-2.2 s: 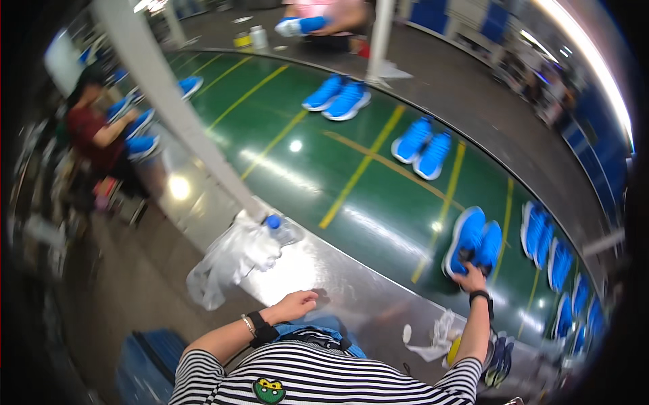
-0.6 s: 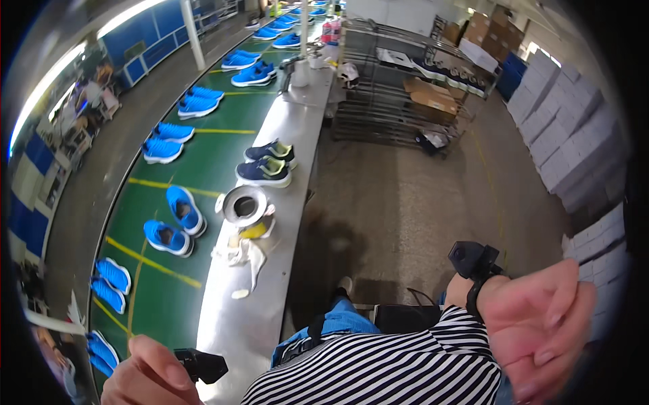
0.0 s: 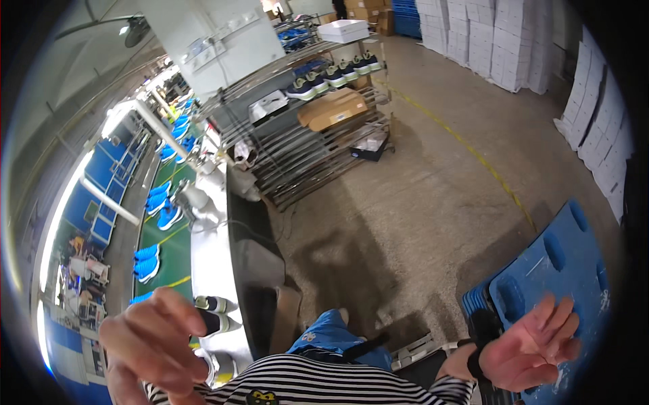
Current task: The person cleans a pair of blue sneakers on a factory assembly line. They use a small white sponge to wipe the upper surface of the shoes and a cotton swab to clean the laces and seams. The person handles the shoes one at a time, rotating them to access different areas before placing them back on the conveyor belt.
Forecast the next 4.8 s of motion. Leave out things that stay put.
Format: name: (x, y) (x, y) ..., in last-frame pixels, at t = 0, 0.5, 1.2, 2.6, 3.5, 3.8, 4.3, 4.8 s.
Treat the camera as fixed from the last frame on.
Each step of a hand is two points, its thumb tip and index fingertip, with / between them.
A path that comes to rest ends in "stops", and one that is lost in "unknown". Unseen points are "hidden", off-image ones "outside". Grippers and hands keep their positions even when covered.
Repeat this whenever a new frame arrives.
navy sneaker with lime lining (left foot): (211, 323) (211, 323) (211, 323) (213, 323) outside outside stops
navy sneaker with lime lining (right foot): (211, 304) (211, 304) (211, 304) (192, 318) outside outside outside outside
left hand: outside (339, 194)/(362, 163) (353, 352)/(352, 350) (307, 362)/(313, 366) outside outside outside outside
right hand: (557, 373)/(541, 368) (471, 152)/(471, 169) (344, 245)/(347, 248) (200, 315)/(203, 318) outside outside outside outside

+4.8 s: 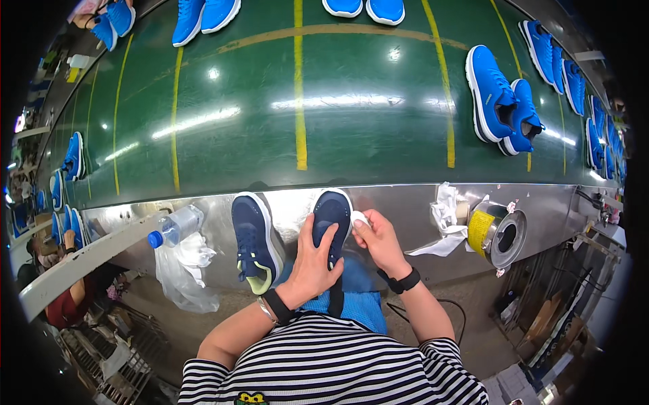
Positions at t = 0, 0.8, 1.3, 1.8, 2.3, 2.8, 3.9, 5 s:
small white oval cleaning pad: (359, 218) (333, 201) (337, 216) (335, 204) (337, 201) (336, 211) (329, 198) (327, 206)
right hand: (356, 220)/(354, 220) (335, 209)/(342, 212) (336, 216)/(344, 219) (336, 211)/(344, 214) (337, 206)/(345, 208) (336, 208)/(344, 210) (332, 202)/(337, 203) (333, 208)/(331, 204)

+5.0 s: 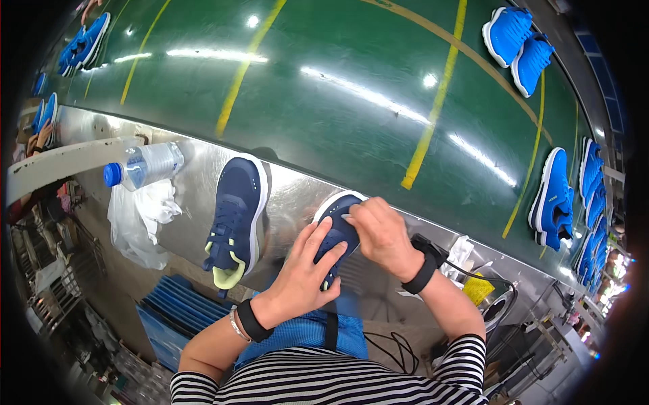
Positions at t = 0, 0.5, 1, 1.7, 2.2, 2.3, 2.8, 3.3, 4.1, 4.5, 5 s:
navy sneaker with lime lining (right foot): (335, 233) (331, 232) (329, 230) (328, 229) (328, 225) (326, 226) (323, 225) (323, 225) (322, 225) (325, 227) (326, 237)
small white oval cleaning pad: (347, 217) (348, 212) (351, 211) (343, 212) (343, 213) (343, 213) (336, 212) (342, 199) (356, 209) (393, 230) (385, 270)
left hand: (332, 280)/(345, 245) (332, 276)/(342, 243) (332, 275)/(341, 242) (332, 272)/(340, 239) (329, 269)/(336, 235) (329, 268)/(334, 235) (329, 266)/(332, 232) (330, 266)/(331, 231) (329, 266)/(325, 230) (325, 263)/(321, 221) (322, 263)/(335, 213)
right hand: (352, 221)/(354, 217) (359, 216)/(358, 212) (356, 216)/(353, 213) (348, 214)/(349, 212) (345, 218)/(349, 216) (344, 221)/(349, 220) (338, 213)/(342, 212) (342, 210)/(348, 212) (353, 207)/(356, 210) (400, 224)/(400, 222) (450, 268)/(460, 259)

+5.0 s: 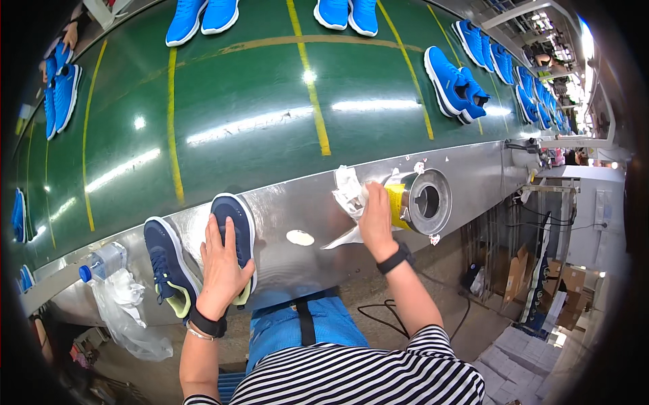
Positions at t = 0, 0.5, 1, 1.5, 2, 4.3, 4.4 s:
beige rectangular sponge: hidden (380, 183) (251, 220) (245, 210) (246, 218) (247, 205) (248, 201)
left hand: (247, 262)/(225, 220) (251, 256)/(223, 219) (254, 272)/(243, 241) (251, 269)/(244, 242) (251, 268)/(245, 242) (254, 263)/(239, 236) (254, 263)/(239, 236)
right hand: (364, 201)/(365, 188) (379, 194)/(381, 179) (249, 222)/(254, 219) (243, 214)/(249, 211) (240, 220)/(246, 218) (245, 209)/(252, 210) (244, 208)/(252, 209)

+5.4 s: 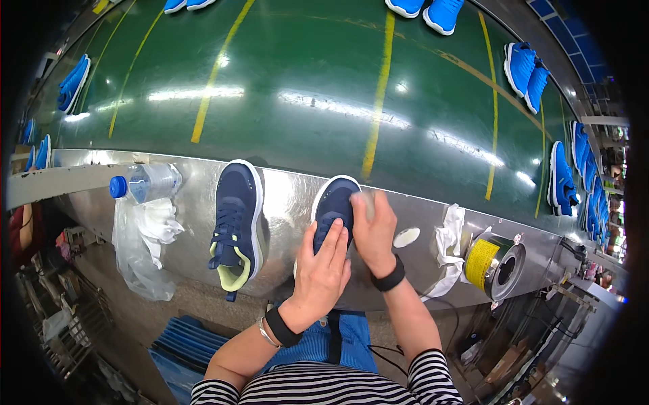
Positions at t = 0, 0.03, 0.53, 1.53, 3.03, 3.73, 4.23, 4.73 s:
beige rectangular sponge: (364, 202) (366, 195) (365, 195) (355, 188) (393, 167) (358, 206) (363, 260) (386, 271)
right hand: (356, 204)/(365, 211) (356, 195)/(365, 202) (358, 193)/(366, 199) (349, 192)/(358, 195) (382, 173)/(397, 176) (352, 208)/(362, 213) (351, 253)/(360, 255) (373, 268)/(379, 266)

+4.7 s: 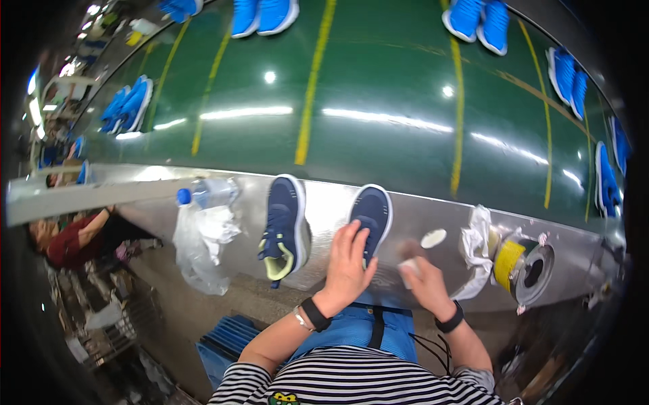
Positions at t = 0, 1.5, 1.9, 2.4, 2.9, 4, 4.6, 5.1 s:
navy sneaker with lime lining (left foot): (283, 227) (295, 223) (297, 215) (286, 207) (274, 214) stops
navy sneaker with lime lining (right foot): (366, 225) (368, 230) (362, 230) (359, 235) (332, 255) (339, 239) (344, 228) (344, 228)
beige rectangular sponge: (410, 268) (424, 267) stops
left hand: (372, 259)/(366, 229) (280, 252)/(289, 251) (276, 244)/(274, 214) (270, 240)/(266, 214) (310, 225)/(313, 198) (333, 247)/(318, 213) (273, 265)/(271, 239) (262, 253)/(258, 228)
right hand: (403, 267)/(409, 266) (370, 260)/(367, 242) (362, 265)/(380, 233) (356, 269)/(392, 235) (338, 289)/(371, 252) (338, 271)/(365, 242) (419, 266)/(430, 253) (439, 249)/(448, 239)

